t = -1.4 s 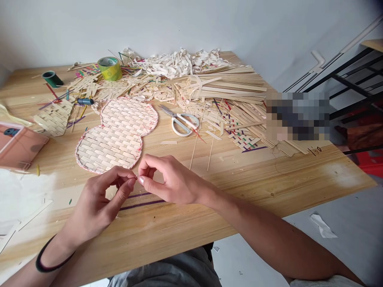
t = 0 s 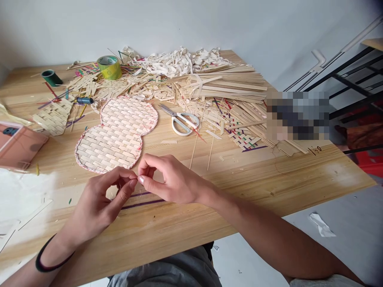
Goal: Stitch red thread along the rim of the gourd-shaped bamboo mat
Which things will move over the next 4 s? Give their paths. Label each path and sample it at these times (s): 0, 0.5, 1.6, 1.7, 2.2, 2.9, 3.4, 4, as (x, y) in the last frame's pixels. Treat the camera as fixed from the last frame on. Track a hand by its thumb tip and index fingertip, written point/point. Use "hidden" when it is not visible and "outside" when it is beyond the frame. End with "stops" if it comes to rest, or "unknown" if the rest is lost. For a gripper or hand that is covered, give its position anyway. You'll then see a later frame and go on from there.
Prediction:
right hand: (140, 182)/(143, 183) (139, 183)/(144, 182) (140, 186)/(144, 183) (141, 185)/(144, 183) (140, 186)/(145, 186) (139, 177)/(139, 183) (139, 176)/(137, 180) (144, 169)/(139, 173)

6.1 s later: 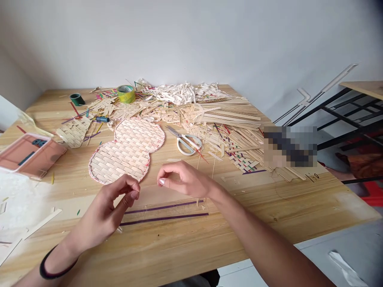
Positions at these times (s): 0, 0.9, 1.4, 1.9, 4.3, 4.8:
red thread: (149, 186) (151, 173) (159, 159) (167, 156) hidden hidden
left hand: (137, 190)/(136, 200) (129, 183)/(130, 190) (131, 185)/(131, 191) (133, 184)/(130, 188) (40, 183)/(29, 187) (36, 181)/(21, 183)
right hand: (159, 182)/(160, 187) (171, 161)/(167, 155) (187, 143)/(186, 136) (204, 130)/(203, 124) unknown

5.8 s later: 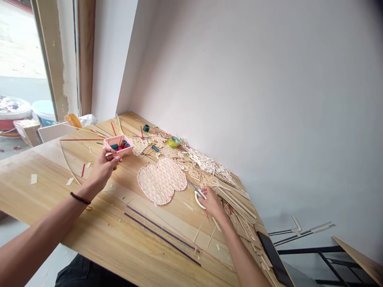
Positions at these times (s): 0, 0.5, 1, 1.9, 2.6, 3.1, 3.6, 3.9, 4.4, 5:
white-handled scissors: (199, 194) (190, 183) (147, 169) (165, 165) (202, 197) (206, 201) stops
red thread: (117, 162) (121, 166) (117, 168) (109, 171) (168, 188) (208, 235) (220, 237) (221, 238) (240, 246) (232, 241)
right hand: (200, 198)/(201, 191) (188, 189)/(183, 179) (143, 174)/(141, 172) (163, 172)/(159, 162) (202, 196)/(200, 191) (167, 199)/(168, 186) (169, 198)/(169, 195) (170, 198)/(169, 199) (178, 201)/(178, 203) (180, 207)/(179, 213)

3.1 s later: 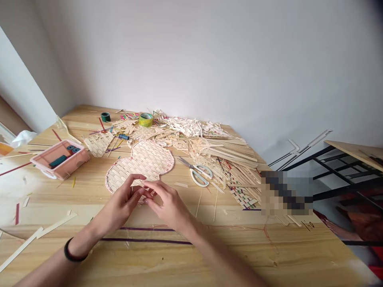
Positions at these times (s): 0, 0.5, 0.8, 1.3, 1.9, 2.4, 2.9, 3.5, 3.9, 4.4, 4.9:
red thread: (203, 219) (216, 217) (219, 215) (243, 216) (233, 209) (236, 212) stops
left hand: (146, 187)/(147, 182) (143, 192)/(147, 183) (143, 195)/(147, 188) (155, 193)/(158, 196) (149, 202)/(155, 196) (157, 199)/(162, 205) (157, 201)/(155, 209) (157, 203)/(157, 208) stops
right hand: (146, 198)/(139, 184) (147, 197)/(144, 193) (147, 196)/(146, 198) (159, 194)/(159, 197) (165, 198)/(165, 207) (166, 198)/(167, 205) (167, 198)/(168, 205) (166, 199)/(166, 203) (163, 203)/(163, 206) (163, 204)/(162, 207) (166, 203)/(167, 207)

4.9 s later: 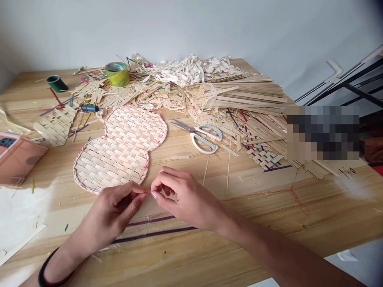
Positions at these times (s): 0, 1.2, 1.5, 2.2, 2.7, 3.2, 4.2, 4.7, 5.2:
red thread: (268, 192) (273, 196) (274, 197) (273, 196) (273, 195) (272, 194) (273, 196) stops
left hand: (147, 196)/(148, 202) (143, 198)/(143, 207) (145, 198)/(144, 207) (134, 190)/(134, 200) (140, 194)/(143, 201) (128, 188)/(129, 194) (129, 183)/(125, 195) (129, 185)/(128, 195) unknown
right hand: (157, 192)/(157, 199) (154, 185)/(150, 184) (154, 189)/(155, 197) (167, 181)/(153, 171) (147, 197)/(145, 194) (155, 186)/(154, 189) (158, 187)/(154, 188) (154, 188)/(156, 191) (150, 190)/(152, 193)

